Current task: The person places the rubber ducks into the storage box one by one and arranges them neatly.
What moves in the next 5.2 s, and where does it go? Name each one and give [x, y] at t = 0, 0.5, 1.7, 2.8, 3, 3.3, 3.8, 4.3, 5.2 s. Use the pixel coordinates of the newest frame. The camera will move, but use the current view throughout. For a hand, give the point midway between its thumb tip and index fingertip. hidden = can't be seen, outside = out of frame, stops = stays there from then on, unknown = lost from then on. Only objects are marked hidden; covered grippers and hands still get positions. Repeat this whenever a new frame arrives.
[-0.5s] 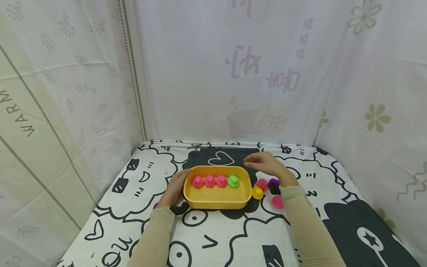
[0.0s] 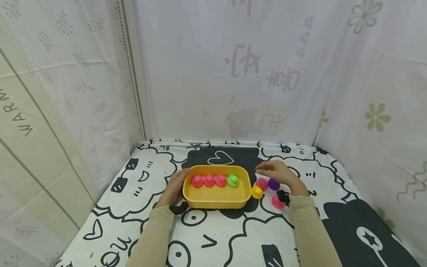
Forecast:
pink rubber duck: [262, 184] [262, 184] [261, 184] [262, 183] [262, 183] [261, 183] [261, 183] [259, 170] [234, 168]
right hand: [252, 172] [254, 178] [257, 182] [257, 183] [257, 183] [257, 182] [257, 181] [255, 169] [229, 167]

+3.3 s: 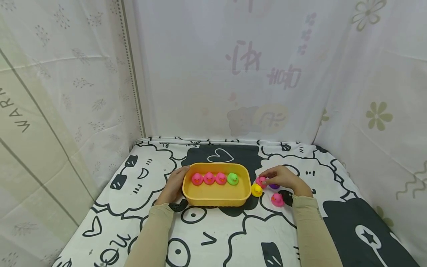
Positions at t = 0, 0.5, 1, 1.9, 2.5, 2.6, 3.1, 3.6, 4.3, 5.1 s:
pink rubber duck: [262, 182] [261, 181] [259, 169] [234, 166] [211, 171] [208, 175] [199, 191] stops
right hand: [257, 181] [257, 179] [255, 168] [229, 166] [206, 171] [202, 174] [191, 191] [190, 195] [191, 192] [200, 185]

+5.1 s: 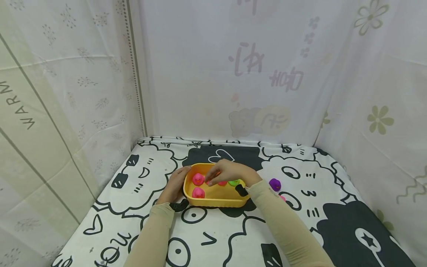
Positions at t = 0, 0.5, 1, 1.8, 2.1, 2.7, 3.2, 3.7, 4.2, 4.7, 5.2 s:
right hand: [201, 185] [214, 180] [232, 177] [259, 172] [265, 174] [270, 180] [270, 183] [270, 184] [270, 184] [269, 181] [268, 179]

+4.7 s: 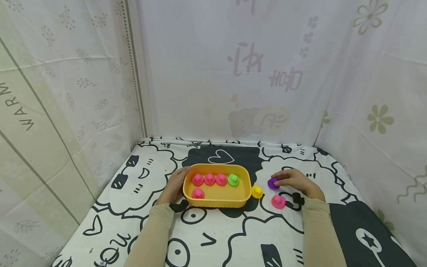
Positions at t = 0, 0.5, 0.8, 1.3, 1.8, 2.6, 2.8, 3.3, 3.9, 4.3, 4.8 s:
purple rubber duck: [273, 183] [271, 182] [268, 179] [259, 171] [244, 170] [226, 171] [222, 172] [214, 185] [210, 192] stops
right hand: [269, 181] [267, 179] [264, 177] [255, 171] [239, 170] [219, 172] [215, 173] [205, 185] [202, 192] stops

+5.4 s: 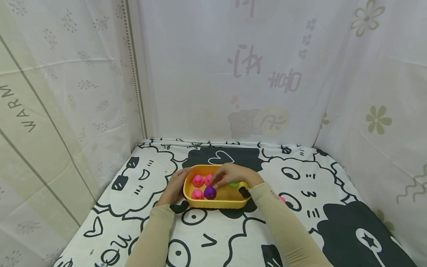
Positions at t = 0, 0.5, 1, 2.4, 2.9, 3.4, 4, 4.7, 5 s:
yellow rubber duck: [257, 193] [257, 193] [257, 193] [257, 193] [257, 193] [256, 191] [257, 190] [256, 184] [256, 179]
right hand: [207, 187] [211, 184] [220, 179] [251, 188] [251, 191] [250, 190] [250, 188] [251, 182] [251, 177]

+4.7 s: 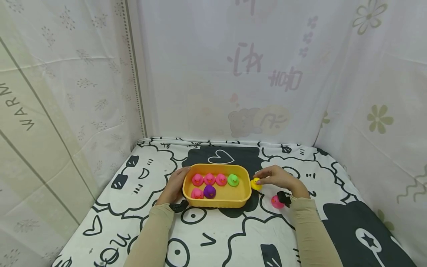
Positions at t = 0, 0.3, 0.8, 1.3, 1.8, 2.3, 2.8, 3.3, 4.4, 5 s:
yellow rubber duck: [256, 184] [256, 178] [243, 176] [228, 183] [222, 189] stops
right hand: [251, 181] [251, 177] [238, 174] [222, 180] [215, 188] [215, 191] [214, 192] [215, 189] [225, 184] [241, 183]

